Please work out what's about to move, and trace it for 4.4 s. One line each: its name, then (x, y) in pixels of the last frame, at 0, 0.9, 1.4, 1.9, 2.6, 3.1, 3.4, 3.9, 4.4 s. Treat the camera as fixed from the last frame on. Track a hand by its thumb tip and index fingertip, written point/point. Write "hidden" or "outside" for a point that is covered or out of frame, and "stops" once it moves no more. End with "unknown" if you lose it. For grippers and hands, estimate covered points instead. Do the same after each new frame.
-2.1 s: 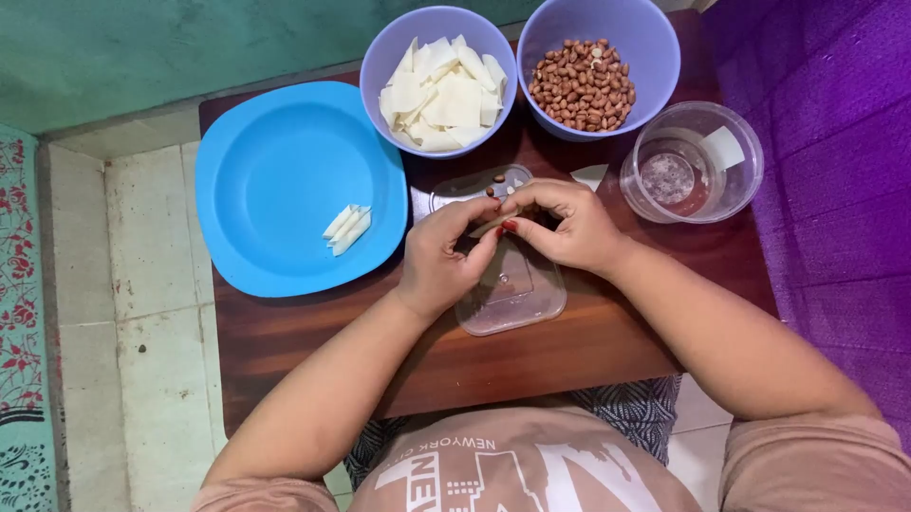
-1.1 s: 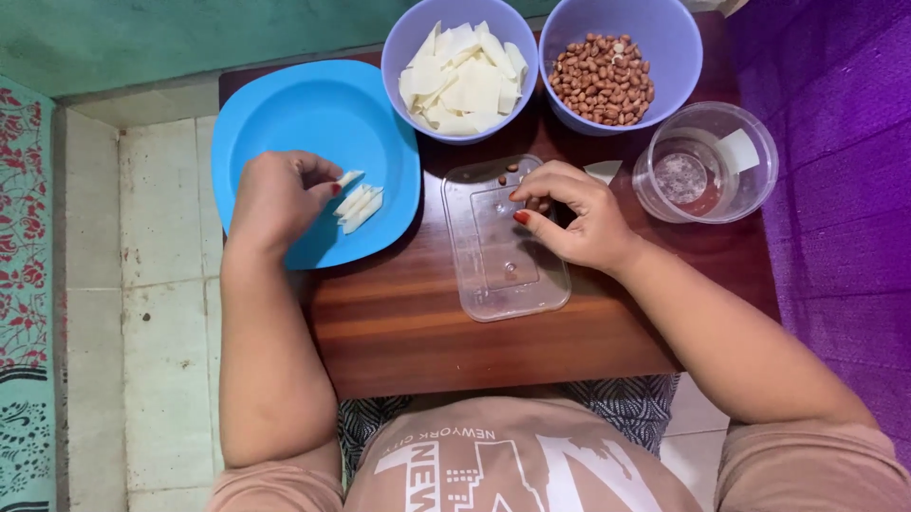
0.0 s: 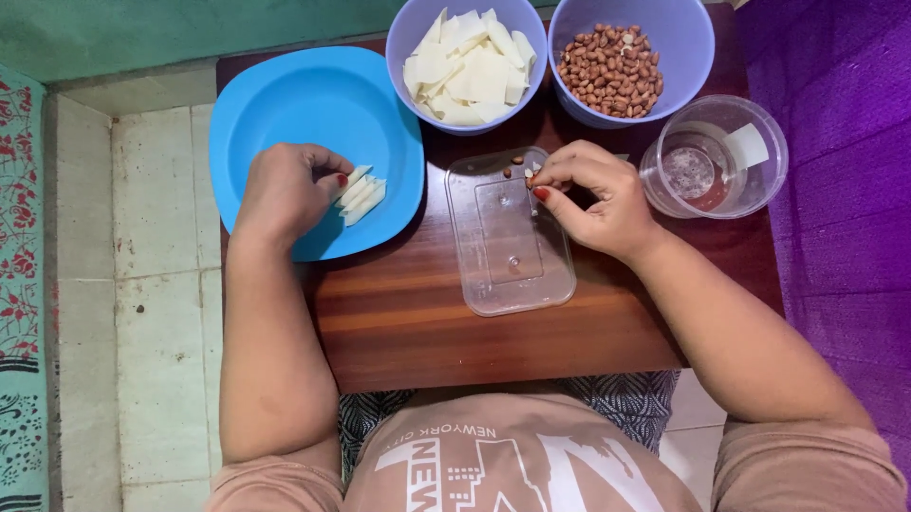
white pastry wrapper: hidden hidden hidden (491, 46) (523, 234) (517, 236) (516, 236) (515, 231) (507, 214)
left hand: (336, 184)/(346, 180) (359, 153)/(364, 140) (470, 61)/(485, 29) (489, 61)/(496, 52) (507, 225)/(517, 201) (510, 250)/(513, 239) (513, 254)/(515, 238) (508, 253)/(514, 234) (492, 233)/(508, 216)
right hand: (534, 182)/(534, 186) (545, 171)/(541, 170) (547, 191)/(537, 179) (551, 188)/(545, 181) (536, 203)/(526, 192) (560, 177)/(549, 172) (549, 191)/(542, 182) (541, 199)/(546, 194) (518, 228)/(529, 227)

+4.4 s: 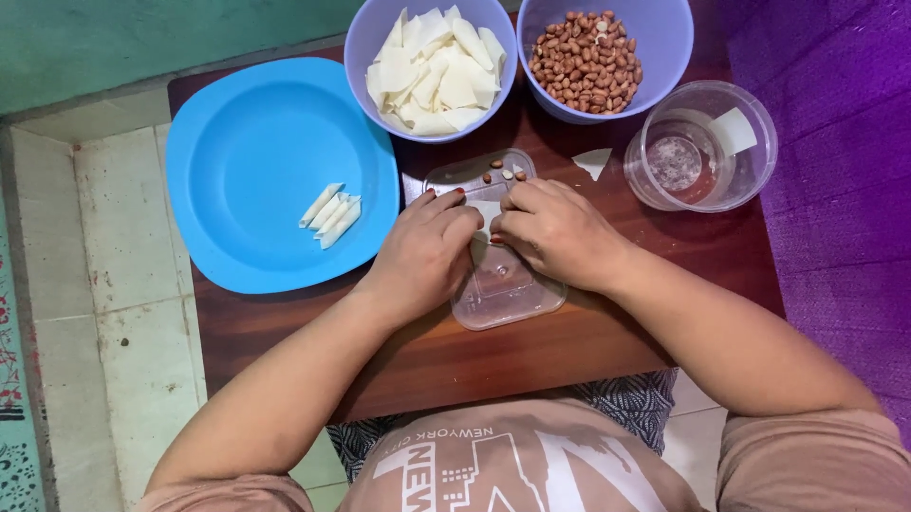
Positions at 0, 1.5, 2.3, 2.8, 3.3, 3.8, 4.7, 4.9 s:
left hand: (469, 238)/(484, 220) (493, 245)/(490, 234) (492, 239)/(490, 232) (496, 238)/(491, 231) (491, 233)/(492, 228) stops

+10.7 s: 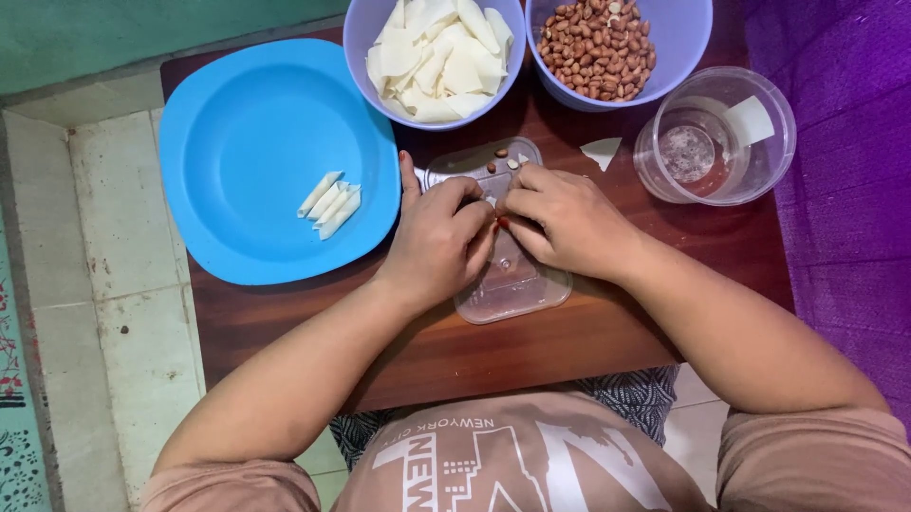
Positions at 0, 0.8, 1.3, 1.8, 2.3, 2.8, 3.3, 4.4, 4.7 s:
white pastry wrapper: (492, 206) (492, 209) (492, 208) (489, 208) (488, 223) (501, 212) (500, 209) (309, 164) (312, 163)
left hand: (493, 221)/(489, 212) (494, 220)/(489, 211) (492, 218)/(487, 209) (490, 212)/(483, 205) (482, 228)/(482, 233) (491, 231)/(510, 211) (483, 216)/(495, 201) (285, 172)/(295, 169) (286, 175)/(293, 178)
right hand: (511, 218)/(519, 215) (508, 218)/(519, 217) (508, 215)/(518, 216) (504, 218)/(504, 209) (498, 221)/(499, 219) (506, 216)/(505, 219) (517, 195)/(503, 207) (506, 197)/(498, 208) (503, 203)/(499, 211)

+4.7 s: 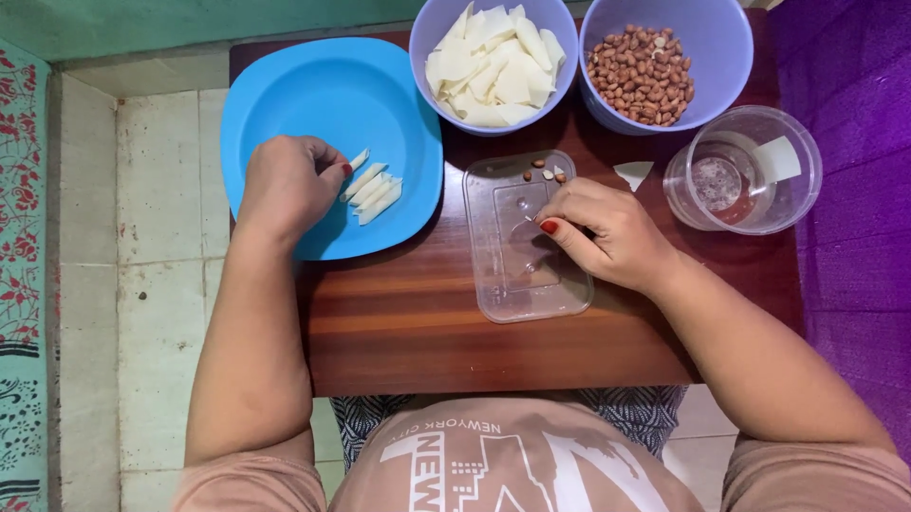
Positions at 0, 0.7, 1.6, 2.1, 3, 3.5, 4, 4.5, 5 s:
white pastry wrapper: (357, 161) (360, 169) hidden hidden (368, 179) stops
white pastry wrapper: hidden hidden hidden (458, 70) (530, 241) (531, 247) (535, 239) stops
left hand: (331, 169)/(337, 173) (338, 171)/(341, 175) (402, 109)/(398, 101) (421, 66)/(421, 68) (507, 246)/(523, 240) (524, 260)/(521, 251) (538, 274)/(539, 252) (538, 276)/(536, 251) (537, 270)/(534, 245)
right hand: (545, 217)/(538, 225) (543, 218)/(540, 227) (551, 222)/(547, 220) (553, 223)/(552, 222) (554, 245)/(542, 243) (547, 248)/(550, 241) (592, 184)/(584, 180) (578, 203)/(579, 196) (574, 214)/(570, 203)

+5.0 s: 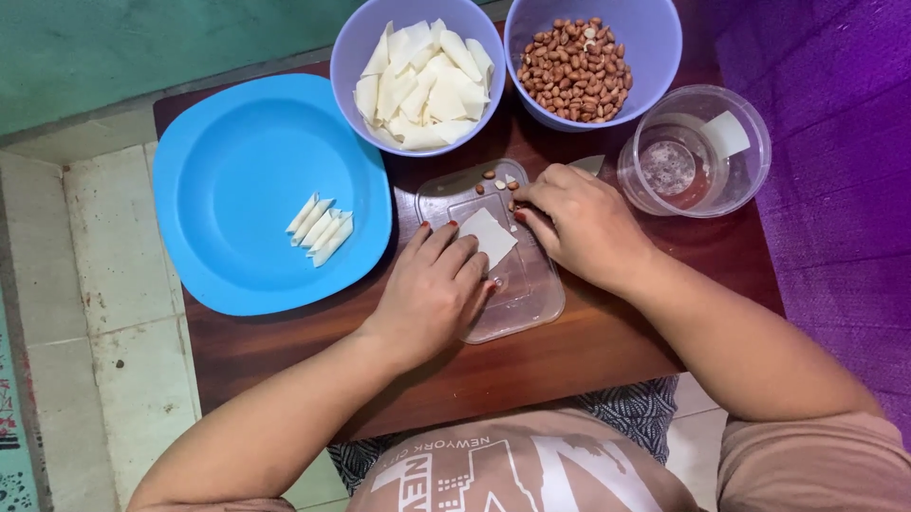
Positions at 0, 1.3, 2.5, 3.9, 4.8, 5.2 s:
left hand: (498, 274)/(491, 249) (483, 263)/(480, 246) stops
right hand: (526, 212)/(521, 201) (499, 250)/(504, 249) (496, 254)/(498, 248) (498, 252)/(507, 254) (503, 253)/(504, 251) (502, 255)/(502, 248)

